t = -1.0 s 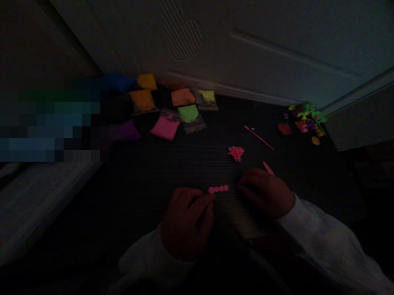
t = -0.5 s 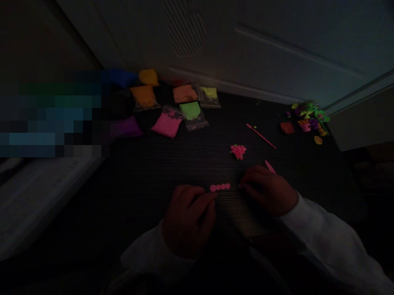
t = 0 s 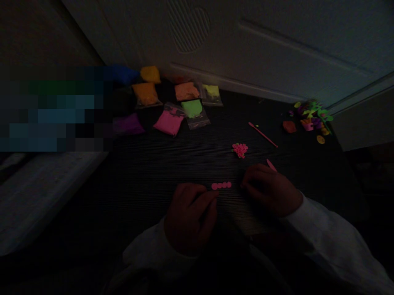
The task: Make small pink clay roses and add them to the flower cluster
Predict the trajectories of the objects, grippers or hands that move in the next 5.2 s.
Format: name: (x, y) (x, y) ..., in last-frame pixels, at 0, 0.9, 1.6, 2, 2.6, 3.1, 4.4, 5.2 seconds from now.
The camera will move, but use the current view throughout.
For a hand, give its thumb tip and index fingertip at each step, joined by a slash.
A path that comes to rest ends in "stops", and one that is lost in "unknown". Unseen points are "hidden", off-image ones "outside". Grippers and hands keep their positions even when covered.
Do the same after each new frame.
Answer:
left hand: (212, 204)/(220, 193) (227, 203)/(231, 187) (228, 203)/(235, 188) (228, 203)/(235, 186) (230, 202)/(235, 187) (227, 202)/(233, 186) (219, 204)/(228, 184) (217, 203)/(222, 187)
right hand: (248, 187)/(244, 186) (238, 184)/(235, 182) (238, 183)/(236, 183) (237, 184)/(235, 183) (236, 182)/(235, 174) (238, 181)/(237, 174) (241, 202)/(231, 185) (241, 202)/(231, 184)

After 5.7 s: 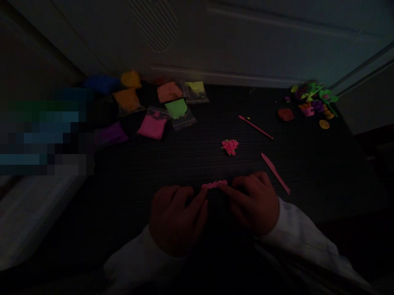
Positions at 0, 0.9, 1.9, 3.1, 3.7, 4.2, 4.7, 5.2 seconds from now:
left hand: (203, 205)/(208, 188) (202, 206)/(207, 191) (199, 204)/(201, 189) (203, 204)/(204, 184) (224, 202)/(226, 181) (223, 202)/(224, 182) stops
right hand: (233, 202)/(221, 186) (237, 198)/(228, 183) (236, 198)/(226, 184) (235, 195)/(226, 179) stops

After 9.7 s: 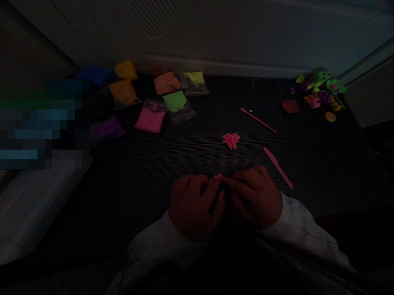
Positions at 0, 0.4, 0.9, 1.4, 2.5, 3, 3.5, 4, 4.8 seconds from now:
pink clay petal strip (small rose): (218, 177) (216, 177) (215, 178) (215, 179) (212, 180) stops
left hand: (221, 196)/(221, 178) (218, 195)/(218, 179) (218, 195)/(219, 180) (217, 196)/(219, 181) (212, 198)/(215, 183) (212, 197)/(214, 182) (213, 197)/(214, 181) (214, 197)/(215, 181) (211, 199)/(212, 183)
right hand: (233, 194)/(222, 178) (232, 194)/(221, 178) (230, 196)/(219, 180) (232, 193)/(223, 179) (230, 198)/(217, 184) (230, 195)/(219, 180) (229, 196)/(216, 181) (228, 198)/(216, 182) (227, 199)/(213, 182)

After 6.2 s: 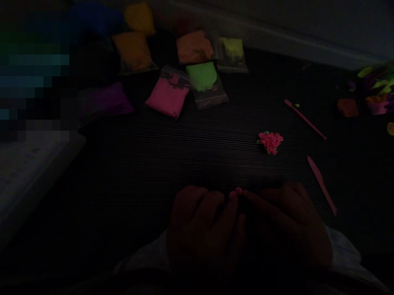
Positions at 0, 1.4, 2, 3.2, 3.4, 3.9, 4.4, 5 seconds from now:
pink clay petal strip (small rose): (237, 192) (234, 195) (233, 195) (230, 197) (229, 198) (228, 202) hidden hidden
left hand: (237, 216)/(238, 197) (235, 217)/(235, 204) (229, 218)/(230, 203) (230, 218)/(229, 219) (231, 221)/(229, 223) (231, 246)/(228, 265) outside/(250, 279) unknown
right hand: (258, 215)/(246, 193) (256, 217)/(238, 197) (254, 214)/(237, 199) (248, 220)/(235, 201) (248, 219)/(233, 203) (236, 217)/(234, 201) unknown

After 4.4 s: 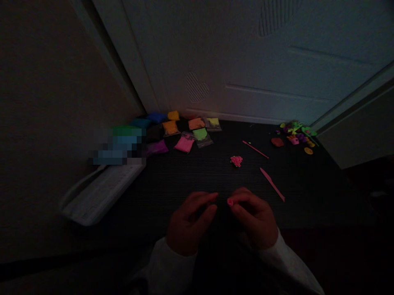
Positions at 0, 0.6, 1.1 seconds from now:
pink clay petal strip (small rose): (230, 202) outside (247, 269)
right hand: (232, 208)/(227, 204) outside (273, 179)/(270, 173)

